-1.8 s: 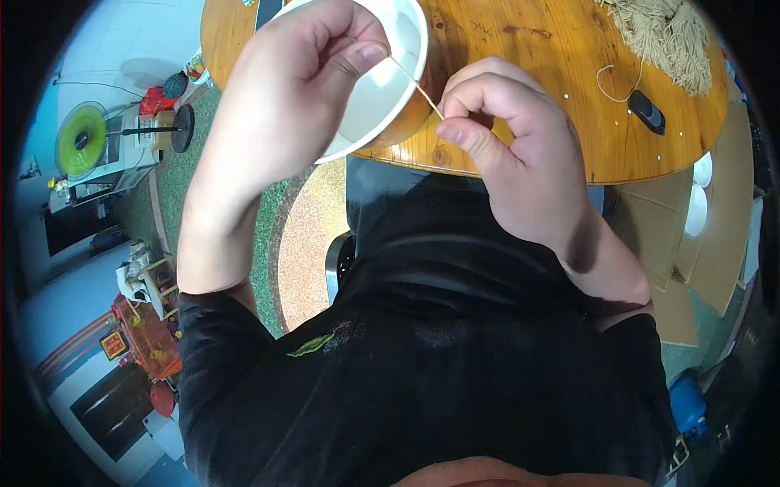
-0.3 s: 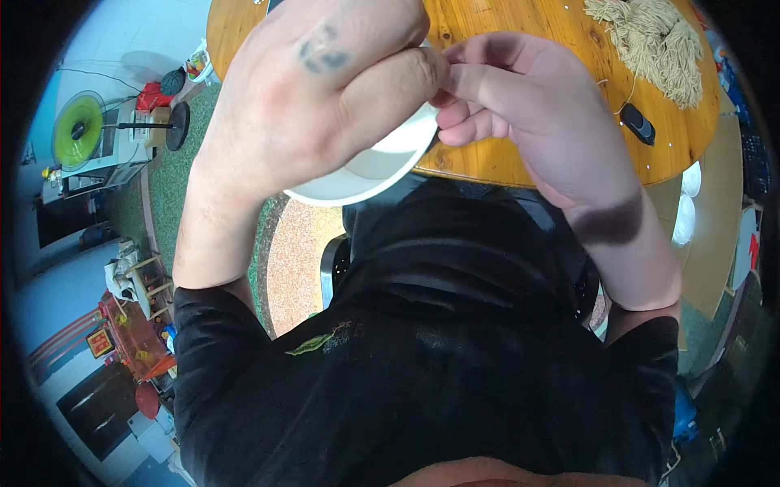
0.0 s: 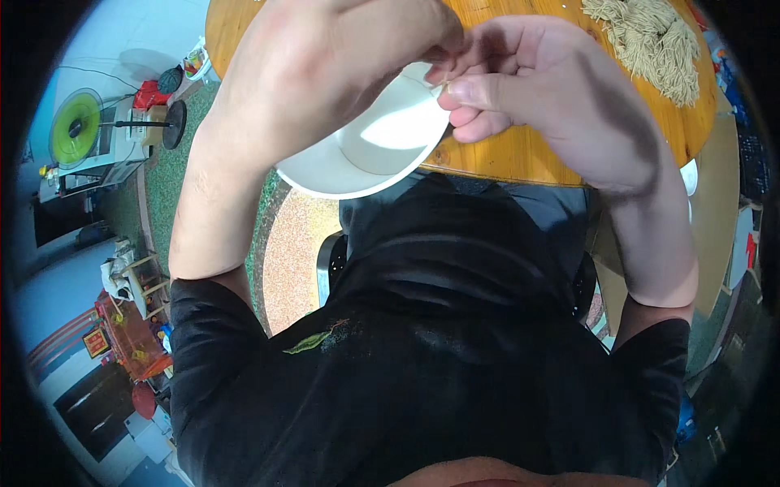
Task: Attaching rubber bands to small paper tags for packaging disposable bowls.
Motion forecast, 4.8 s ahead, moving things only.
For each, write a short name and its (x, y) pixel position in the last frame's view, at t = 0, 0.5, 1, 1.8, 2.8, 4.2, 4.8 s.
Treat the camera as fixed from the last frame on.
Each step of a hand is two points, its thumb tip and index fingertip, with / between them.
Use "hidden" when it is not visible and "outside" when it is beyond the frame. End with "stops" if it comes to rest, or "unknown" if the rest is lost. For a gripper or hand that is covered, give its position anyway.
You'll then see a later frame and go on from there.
orange paper bowl with white interior: (372, 131) (400, 139) (402, 128) (399, 104) (394, 137) hidden hidden
beige string: (446, 83) (492, 52) (518, 54) (512, 65) (504, 100) hidden hidden
left hand: (458, 61)/(454, 37) (450, 100)/(459, 77) (475, 106)/(485, 82) (478, 113)/(500, 70) (441, 46)/(444, 31) (452, 82)/(429, 17) (421, 87)/(406, 59)
right hand: (452, 81)/(443, 85) (511, 77)/(483, 76) (527, 83)/(509, 70) (522, 73)/(520, 56) (512, 83)/(528, 79) unknown

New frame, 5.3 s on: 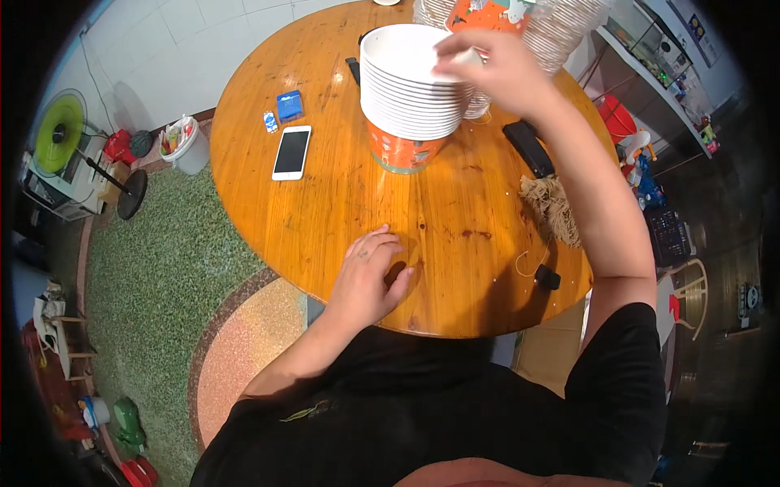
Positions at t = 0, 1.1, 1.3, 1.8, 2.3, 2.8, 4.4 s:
orange paper bowl with white interior: (414, 55) (416, 46) (479, 38) (446, 256) (421, 235) (441, 252) (441, 252)
beige string: (524, 273) (524, 273) (524, 273) (524, 273) (523, 258) (508, 282) (526, 307)
left hand: (408, 270)/(401, 249) (413, 270)/(406, 249) (415, 272)/(411, 249) (447, 340)/(461, 310) (402, 298)/(417, 279) (449, 360)/(462, 352) (495, 335)/(521, 312)
right hand: (448, 58)/(451, 41) (450, 45)/(451, 39) (587, 34)/(594, 21) (467, 329)/(468, 317) (518, 269)/(525, 268) (515, 281)/(516, 280) (516, 309)/(525, 310)

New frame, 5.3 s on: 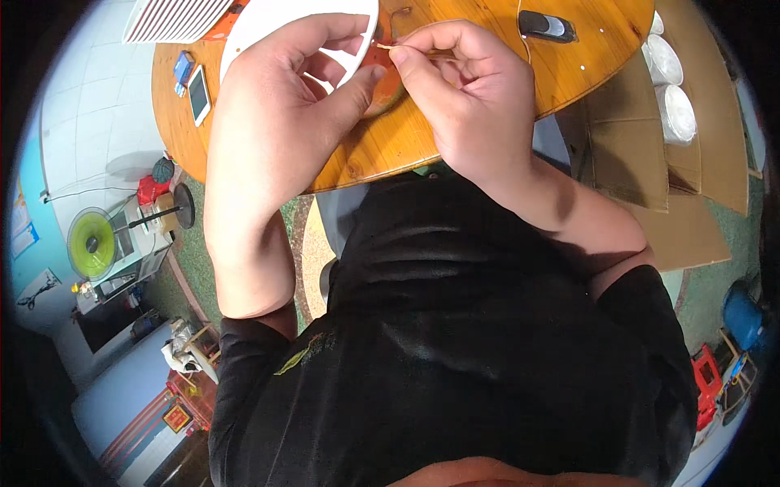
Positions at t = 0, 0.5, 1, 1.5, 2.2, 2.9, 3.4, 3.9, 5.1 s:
orange paper bowl with white interior: (323, 43) (325, 47) (327, 45) (278, 50) (270, 50) (248, 54) (286, 65) (298, 79) (286, 70)
beige string: (433, 52) (437, 49) (420, 57) (407, 68) (375, 71) (357, 54) (389, 60) (332, 23) (347, 52)
left hand: (354, 77)/(356, 30) (348, 46)/(366, 30) (344, 44)/(345, 42) (315, 57)/(328, 49) (331, 88)/(359, 64) (365, 67)/(375, 47) (322, 41)/(336, 37) (314, 37)/(329, 32) (322, 74)/(321, 58)
right hand: (397, 59)/(396, 53) (391, 51)/(396, 48) (394, 68)/(402, 65) (374, 88)/(380, 79) (398, 82)/(399, 78) (371, 33)/(377, 12) (400, 17)/outside (353, 40)/(341, 27) (366, 53)/(356, 42)

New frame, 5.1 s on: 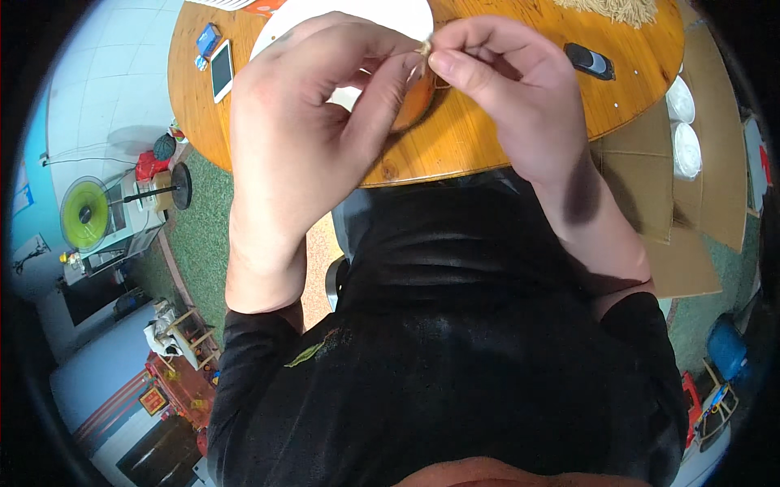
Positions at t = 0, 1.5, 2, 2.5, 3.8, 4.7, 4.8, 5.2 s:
orange paper bowl with white interior: (357, 55) (341, 55) (362, 21) (359, 36) (430, 22) (434, 18) (430, 21) (435, 33)
beige string: (428, 52) (426, 85) (529, 74) (444, 85) outside (570, 21) (570, 22) (575, 42)
left hand: (394, 68)/(397, 52) (382, 111)/(383, 91) (402, 72)/(401, 56) (398, 59)/(418, 20) outside (523, 59)/outside (517, 58)/outside (515, 64)/(523, 2)
right hand: (442, 57)/(431, 44) (427, 105)/(424, 101) (420, 114)/(424, 105) (452, 90)/(445, 79) (507, 6)/outside (569, 27)/(540, 25) (569, 34)/(538, 31) (570, 57)/(547, 54)

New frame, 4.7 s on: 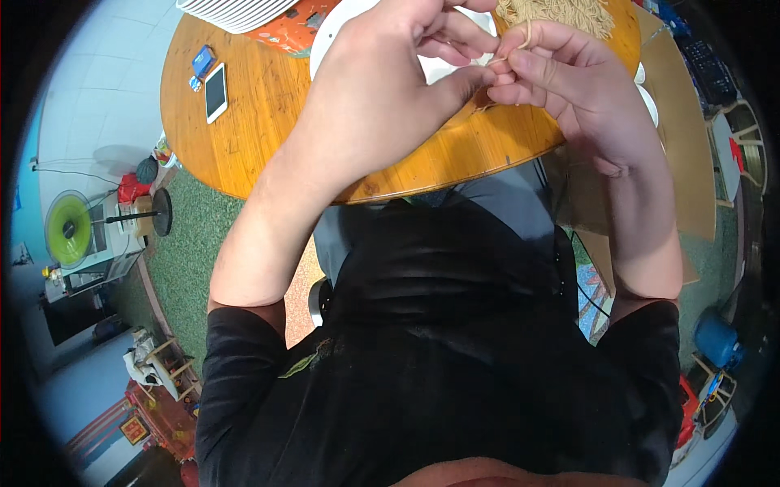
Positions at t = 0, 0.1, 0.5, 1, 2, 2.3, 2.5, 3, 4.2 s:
orange paper bowl with white interior: (412, 51) (409, 53) (412, 63) (413, 64) (416, 62) (419, 62) (419, 66) (405, 56) (330, 94)
beige string: (518, 46) (518, 47) (523, 63) (529, 64) (542, 107) (541, 97) (533, 104) (514, 112) (413, 164)
left hand: (480, 81)/(487, 12) (476, 81)/(485, 19) (475, 85)/(480, 35) (472, 78)/(475, 39) (481, 80)/(485, 76) (477, 81)/(485, 76) (468, 74)/(480, 74) (442, 72)/(442, 73) (262, 143)/(257, 135)
right hand: (518, 52)/(495, 53) (518, 57)/(494, 57) (520, 76)/(502, 76) (514, 85)/(513, 80) (490, 91)/(497, 78) (497, 88)/(509, 79) (498, 96)/(513, 89) (500, 124)/(513, 109) (485, 171)/(481, 166)

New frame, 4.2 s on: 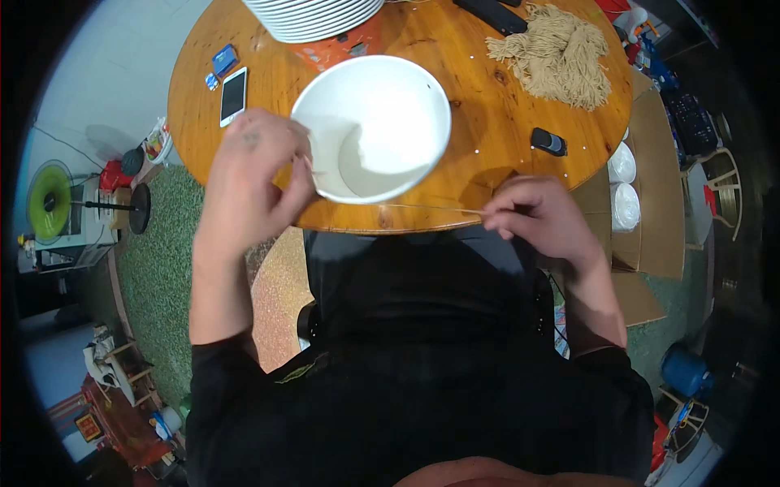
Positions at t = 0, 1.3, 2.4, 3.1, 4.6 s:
orange paper bowl with white interior: (372, 129) (379, 119) (356, 118) (408, 114) (477, 86)
beige string: (439, 208) (395, 135) (453, 123) (437, 164) (522, 131)
left hand: (303, 162)/(303, 154) (308, 181)/(323, 164) (405, 221)/(411, 200) (407, 194)/(421, 196) (457, 204)/(461, 185)
right hand: (491, 219)/(489, 214) (446, 173)/(451, 142) (489, 121)/(518, 169) (482, 115)/(495, 153) (488, 192)/(478, 179)

